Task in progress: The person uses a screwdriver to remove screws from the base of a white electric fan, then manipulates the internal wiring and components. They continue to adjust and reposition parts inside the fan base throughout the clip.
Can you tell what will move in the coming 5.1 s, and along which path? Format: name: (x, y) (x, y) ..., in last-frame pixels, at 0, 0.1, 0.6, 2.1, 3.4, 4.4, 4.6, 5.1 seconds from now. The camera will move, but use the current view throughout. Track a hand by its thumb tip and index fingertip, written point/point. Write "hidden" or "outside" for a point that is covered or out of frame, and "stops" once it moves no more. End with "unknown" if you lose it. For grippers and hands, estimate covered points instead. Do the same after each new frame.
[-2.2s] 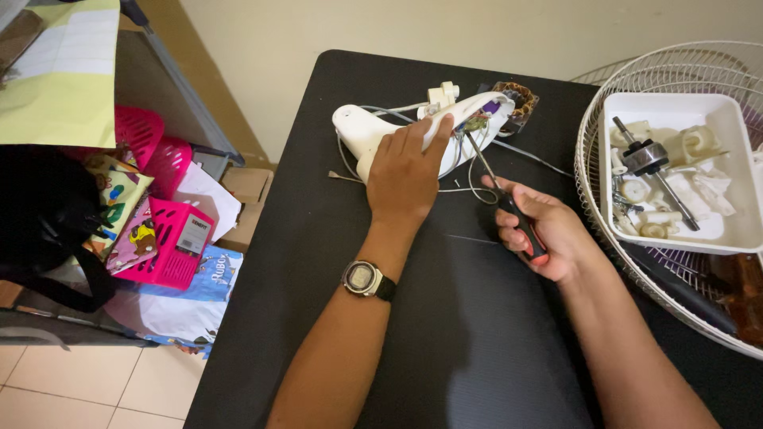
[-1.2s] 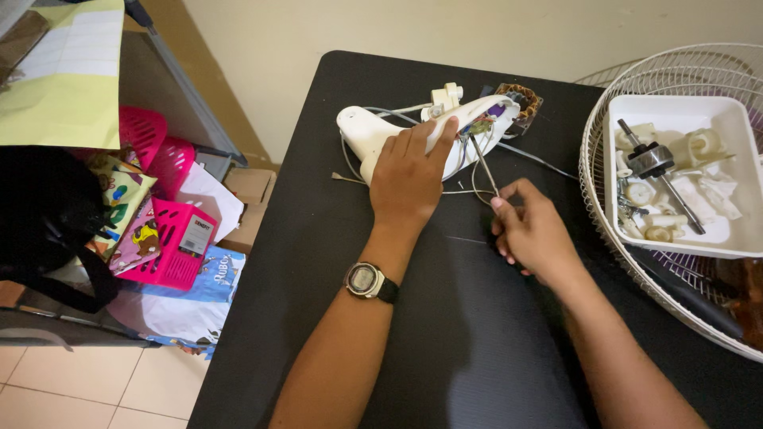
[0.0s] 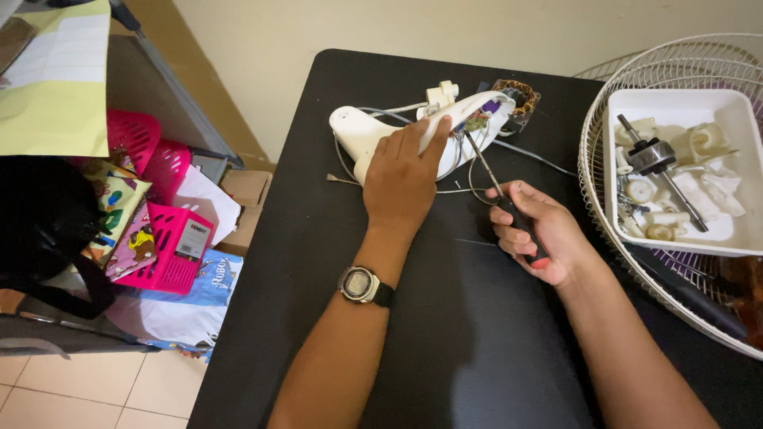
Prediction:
screwdriver with black and red handle: (503, 200) (501, 201) (499, 203) (508, 208) (505, 205) (508, 202) (516, 205) (531, 203)
right hand: (515, 187)/(495, 198) (496, 194)/(495, 202) (496, 197)/(482, 205) (501, 223)/(502, 185) (499, 220)/(503, 185) (523, 196)/(490, 186) (521, 205)/(497, 197) (526, 209)/(513, 188)

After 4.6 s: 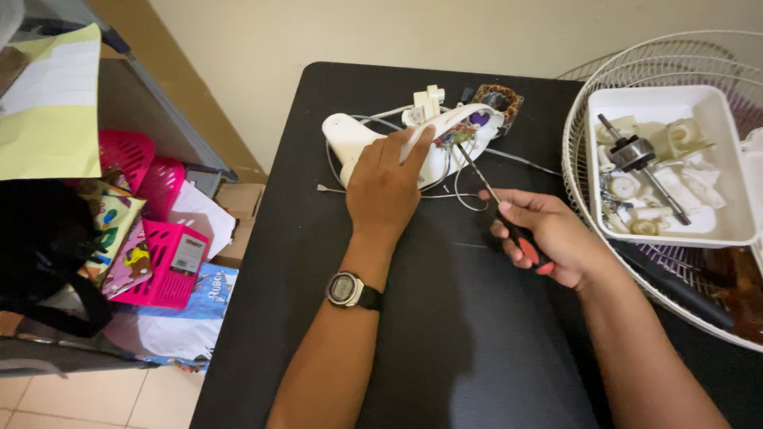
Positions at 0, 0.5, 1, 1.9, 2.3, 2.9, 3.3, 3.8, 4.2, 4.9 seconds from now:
screwdriver with black and red handle: (501, 206) (515, 204) (516, 204) (511, 204) (512, 202) (525, 209) (516, 209) (505, 230) stops
white plastic fan base with wiring: (410, 147) (409, 147) (411, 147) (411, 147) (408, 146) (412, 148) (408, 148) (400, 150) (398, 150) (405, 170)
left hand: (403, 164)/(430, 126) (402, 163)/(428, 126) (402, 162)/(429, 127) (403, 164)/(431, 127) (401, 166)/(430, 127) (400, 161)/(428, 128) (404, 162)/(427, 130) (407, 167)/(421, 128) (415, 163)/(417, 129) (422, 168)/(432, 145)
right hand: (505, 206)/(482, 199) (510, 209)/(497, 189) (507, 208)/(499, 191) (512, 213)/(502, 193) (523, 195)/(492, 186) (516, 218)/(520, 206) (514, 220)/(525, 201) (446, 195)/(455, 183) (442, 189)/(447, 182) (490, 145)/(496, 147)

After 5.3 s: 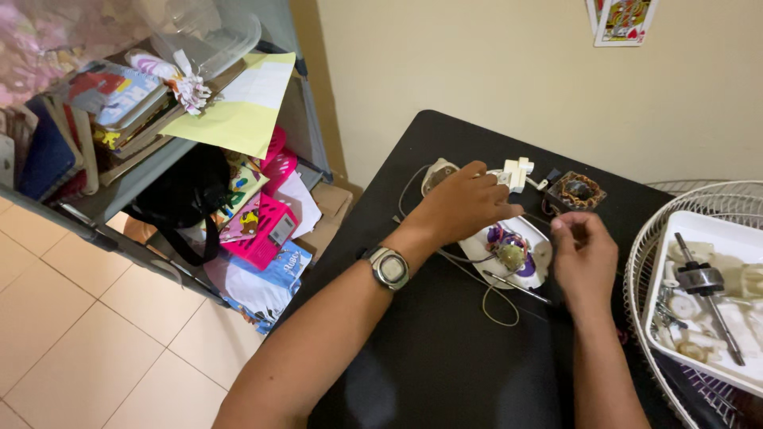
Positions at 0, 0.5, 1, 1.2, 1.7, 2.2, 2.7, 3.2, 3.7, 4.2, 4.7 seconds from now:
white plastic fan base with wiring: (486, 226) (478, 225) (485, 212) (489, 202) (485, 198) (489, 184) (487, 175) (483, 172) (489, 169) (488, 169) (492, 174)
left hand: (499, 209)/(514, 212) (495, 201)/(499, 156) (464, 226)/(425, 182) (472, 218)/(448, 174) (475, 227)/(454, 189) (479, 218)/(457, 176) (481, 224)/(450, 170) (475, 238)/(453, 177) (468, 230)/(469, 194) (469, 229)/(470, 194) (478, 239)/(482, 209)
right hand: (557, 224)/(561, 223) (543, 224)/(547, 225) (540, 222)/(546, 223) (536, 225)/(542, 226) (521, 227)/(528, 228) (525, 227)/(527, 225) (522, 225)/(525, 223) (518, 228)/(524, 225) (500, 243)/(496, 231) (487, 242)/(485, 233) (537, 254)/(530, 243)

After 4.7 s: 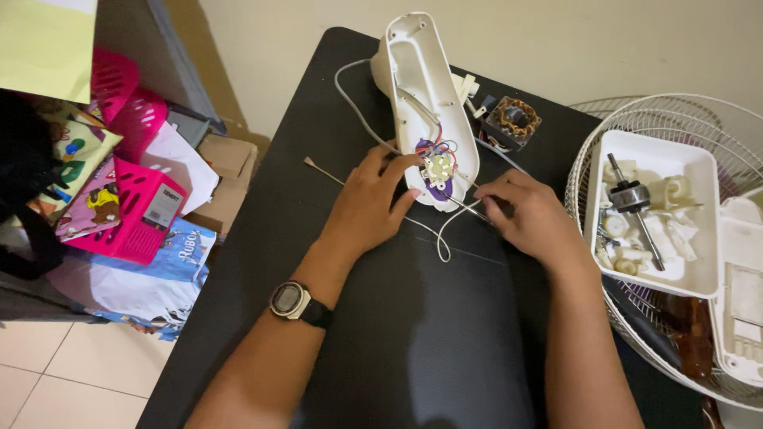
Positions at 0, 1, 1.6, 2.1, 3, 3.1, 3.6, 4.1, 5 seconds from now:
screwdriver with black and red handle: (513, 236) (513, 236) (513, 236) (513, 236) (520, 242) (522, 245) (516, 263) (512, 261) (522, 257)
white plastic fan base with wiring: (428, 111) (433, 104) (433, 104) (434, 103) (432, 110) (427, 112) (391, 130) (393, 136) (395, 129)
left hand: (418, 195)/(420, 158) (422, 205)/(422, 170) (424, 204)/(423, 165) (426, 202)/(420, 160) (427, 196)/(434, 184) (430, 194)/(433, 188) (432, 195)/(428, 189) (435, 185)/(454, 148) (452, 177)/(481, 145)
right hand: (486, 204)/(477, 192) (452, 188)/(454, 180) (448, 189)/(451, 181) (447, 190)/(454, 183) (516, 253)/(515, 233) (518, 254)/(520, 237) (509, 267)/(512, 250) (509, 269)/(509, 252) (524, 263)/(527, 243)

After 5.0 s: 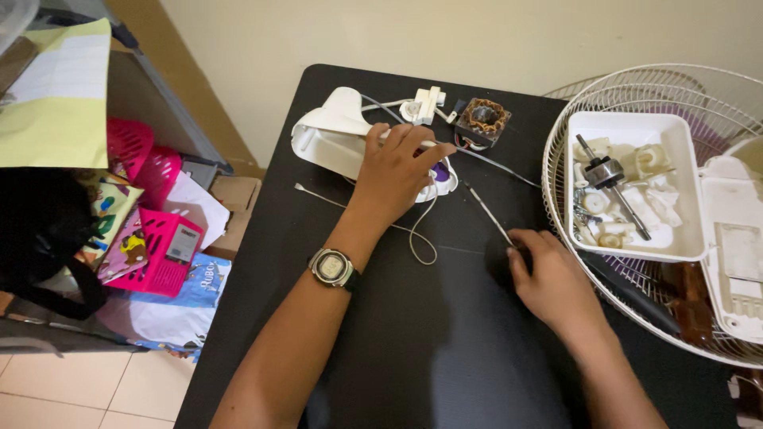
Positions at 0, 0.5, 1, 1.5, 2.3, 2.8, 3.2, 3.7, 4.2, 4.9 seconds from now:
screwdriver with black and red handle: (513, 245) (491, 218) (491, 212) (491, 212) (491, 212) (491, 212) (491, 212) (491, 212) (491, 212) (505, 224)
white plastic fan base with wiring: (371, 145) (373, 142) (374, 143) (375, 143) (374, 143) (377, 144) (377, 149) (405, 117) (404, 130) (405, 131)
left hand: (433, 180)/(450, 147) (436, 178)/(456, 141) (435, 174)/(456, 139) (439, 174)/(457, 139) (436, 172)/(457, 136) (394, 146)/(415, 122) (389, 129)/(412, 120) (450, 187)/(456, 145) (444, 203)/(453, 169) (438, 207)/(446, 182)
right hand: (512, 251)/(513, 231) (481, 216)/(492, 195) (436, 208)/(444, 201) (443, 201)/(448, 196) (457, 179)/(466, 189) (458, 176)/(453, 163) (459, 178)/(455, 168) (482, 170)/(473, 170) (487, 175)/(475, 178) (509, 247)/(517, 225)

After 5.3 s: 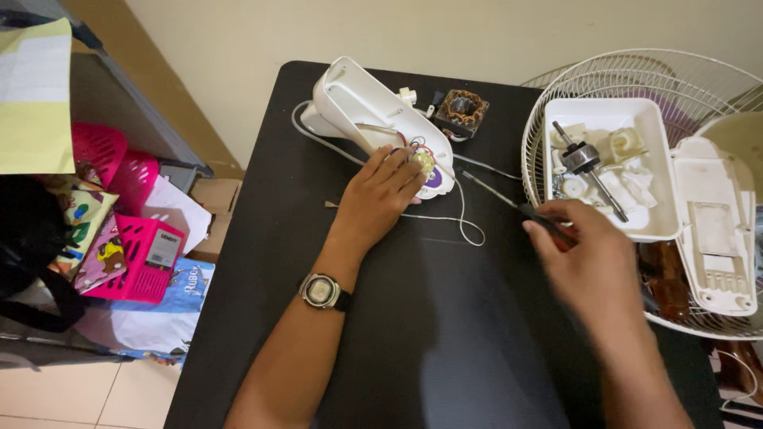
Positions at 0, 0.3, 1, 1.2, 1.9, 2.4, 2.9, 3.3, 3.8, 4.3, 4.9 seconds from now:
screwdriver with black and red handle: (525, 211) (506, 203) (490, 201) (490, 200) (482, 200) (488, 210) (481, 210) (486, 199) (485, 194) (483, 190) (480, 187)
left hand: (415, 196)/(422, 175) (414, 192)/(422, 174) (414, 193)/(421, 175) (419, 196)/(422, 176) (411, 191)/(412, 194) (413, 193)/(417, 189) (414, 193)/(416, 187) stops
right hand: (529, 227)/(542, 208) (517, 225)/(529, 201) (499, 224)/(509, 203) (499, 220)/(507, 202) (491, 227)/(498, 203) (497, 238)/(511, 212) (486, 236)/(507, 215) (493, 207)/(516, 204) (492, 222)/(516, 201) (493, 214)/(516, 193) (489, 213)/(514, 195)

